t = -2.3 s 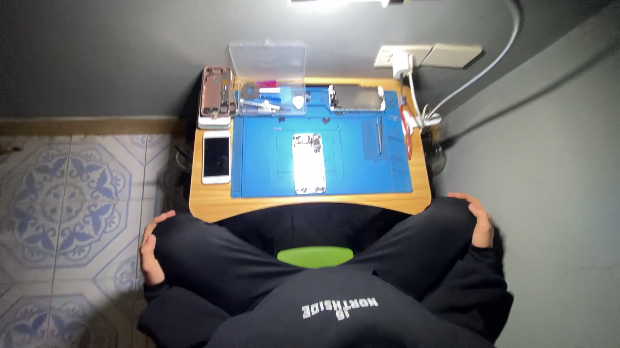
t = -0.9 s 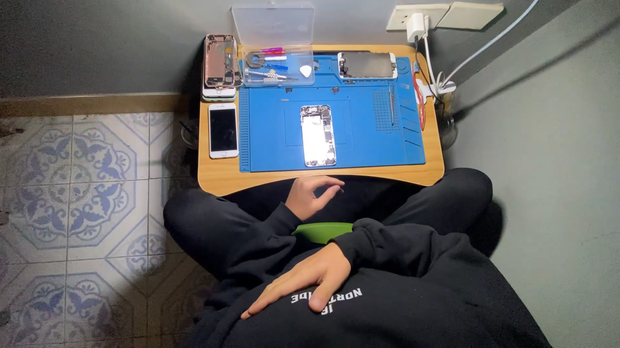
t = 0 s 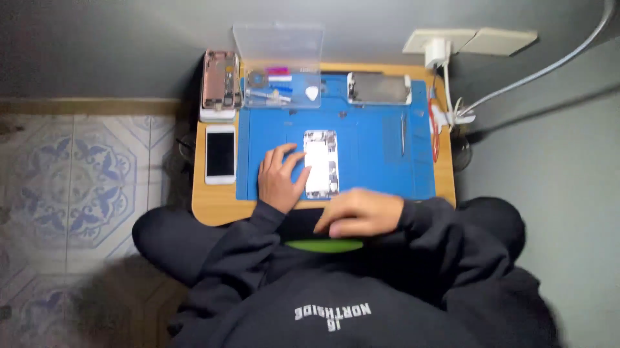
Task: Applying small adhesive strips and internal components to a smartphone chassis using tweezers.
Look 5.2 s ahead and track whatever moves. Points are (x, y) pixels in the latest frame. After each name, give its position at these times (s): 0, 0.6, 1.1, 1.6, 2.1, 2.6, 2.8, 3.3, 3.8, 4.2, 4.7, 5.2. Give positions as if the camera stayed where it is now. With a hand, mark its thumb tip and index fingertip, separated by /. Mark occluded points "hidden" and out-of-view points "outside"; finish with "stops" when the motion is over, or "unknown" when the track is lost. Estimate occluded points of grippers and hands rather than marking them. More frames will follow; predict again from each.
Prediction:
metal tweezers: (403, 135) hidden hidden (391, 97) (359, 93) (307, 93) (303, 92) (302, 94) (316, 97) (329, 122) stops
small black phone component: (293, 111) (293, 111) (293, 111) (293, 111) (293, 111) (293, 111) (293, 111) (293, 111) (299, 91) (310, 116) (312, 120) (314, 120)
left hand: (308, 166)/(303, 156) (313, 151)/(305, 131) (312, 147)/(305, 129) (312, 147)/(307, 129) (306, 123)/(302, 107) (295, 109)/(279, 94) (299, 113)/(281, 97) (301, 115)/(285, 98) (299, 118)/(281, 96) (315, 143)/(304, 124) (315, 143)/(306, 121) (314, 143)/(307, 120)
right hand: (333, 234)/(321, 232) (391, 112)/(400, 112) (404, 107)/(406, 98) (393, 107)/(394, 94) (362, 99)/(358, 87) (317, 96)/(312, 94) (313, 94)/(308, 92) (309, 95)/(305, 91) (324, 93)/(316, 91) (335, 119)/(327, 116) (334, 123)/(326, 120) (334, 123)/(330, 116)

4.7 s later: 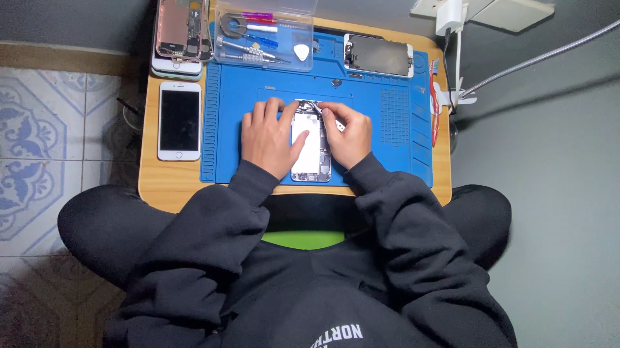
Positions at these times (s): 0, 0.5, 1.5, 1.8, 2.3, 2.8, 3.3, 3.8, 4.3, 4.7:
metal tweezers: (328, 116) (335, 115) (329, 120) (329, 121) (328, 121) (330, 120) (332, 120) (339, 103) (320, 60) (309, 72)
right hand: (328, 112)/(319, 107) (330, 113)/(326, 103) (325, 119)/(321, 110) (325, 118)/(320, 110) (326, 117)/(322, 111) (330, 117)/(326, 111) (330, 119)/(325, 111) (349, 110)/(334, 92) (313, 67)/(309, 65) (298, 73)/(299, 72)

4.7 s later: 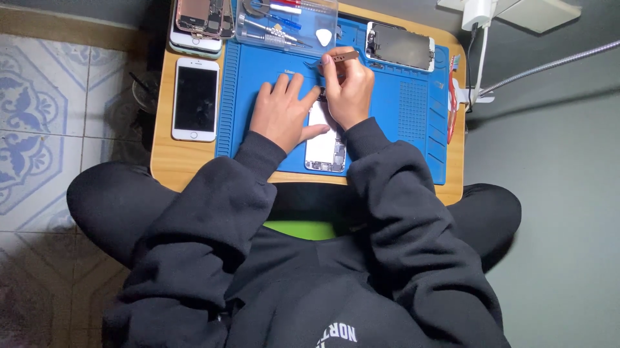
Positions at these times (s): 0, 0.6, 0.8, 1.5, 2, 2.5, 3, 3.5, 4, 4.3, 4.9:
metal tweezers: (335, 59) (336, 60) (363, 69) (400, 122) (396, 125) (392, 125) (388, 124) (389, 124) (388, 125) (404, 123) (398, 125)
left hand: (324, 122)/(308, 88) (324, 121)/(310, 87) (326, 119)/(314, 83) (314, 95)/(314, 83) (315, 87)/(314, 86) (314, 84)/(311, 82) (315, 87)/(315, 85) (317, 89)/(312, 85) (320, 94)/(312, 88) (319, 93)/(315, 85) (312, 84)/(313, 85)
right hand: (324, 58)/(324, 58) (325, 59)/(324, 58) (351, 68)/(350, 69) (391, 119)/(393, 119) (388, 123)/(390, 120) (385, 123)/(387, 122) (379, 121)/(382, 118) (381, 122)/(383, 116) (380, 124)/(382, 117) (395, 119)/(398, 118) (392, 122)/(390, 124)

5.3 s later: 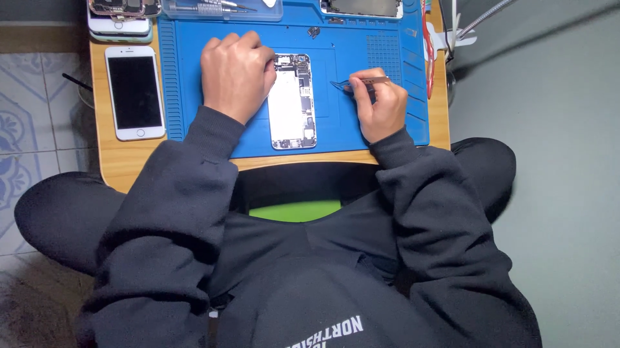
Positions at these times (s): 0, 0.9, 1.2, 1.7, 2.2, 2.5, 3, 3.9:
metal tweezers: (361, 82) (339, 76) (309, 62) (303, 66) stops
right hand: (354, 80)/(353, 81) (324, 75)/(326, 70) (298, 60)/(301, 59) (294, 63)/(295, 63) stops

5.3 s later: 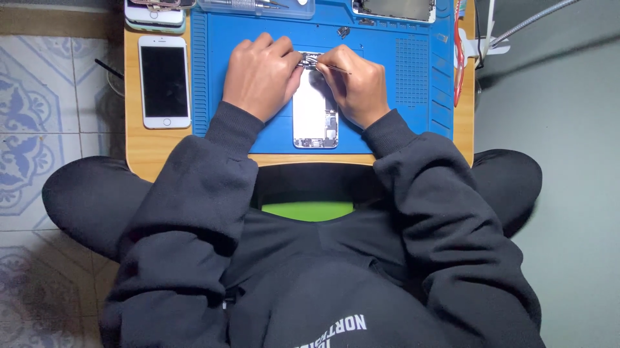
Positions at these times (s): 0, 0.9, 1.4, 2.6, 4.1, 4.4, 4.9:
metal tweezers: (327, 66) (432, 49) (424, 53) hidden (409, 54) stops
small blue screwdriver: hidden hidden hidden hidden outside (352, 50) (345, 41)
right hand: (320, 64)/(323, 65) (434, 54)/(437, 42) (424, 49)/(426, 41) (379, 60)/(386, 40) outside (355, 47)/(360, 29) (342, 52)/(352, 20)

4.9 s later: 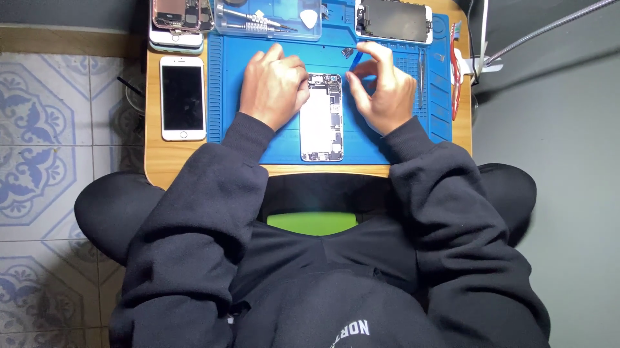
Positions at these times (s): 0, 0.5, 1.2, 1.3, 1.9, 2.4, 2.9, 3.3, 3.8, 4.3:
small blue screwdriver: (355, 62) (326, 55) (323, 59) (323, 59) (323, 60) (321, 59) (315, 58) stops
left hand: (300, 78)/(301, 76) (300, 73)/(301, 76) (301, 73)/(301, 75) (301, 74)/(301, 76) (303, 74)/(302, 75) (301, 74)/(302, 76) (301, 74)/(302, 74) (301, 75)/(301, 75) (303, 75)/(302, 74) (306, 91)/(300, 72)
right hand: (352, 72)/(362, 43) (323, 64)/(337, 35) (320, 69)/(330, 41) (319, 69)/(330, 41) (319, 70)/(328, 43) (313, 59)/(322, 50) (317, 60)/(314, 47) (315, 64)/(317, 51) stops

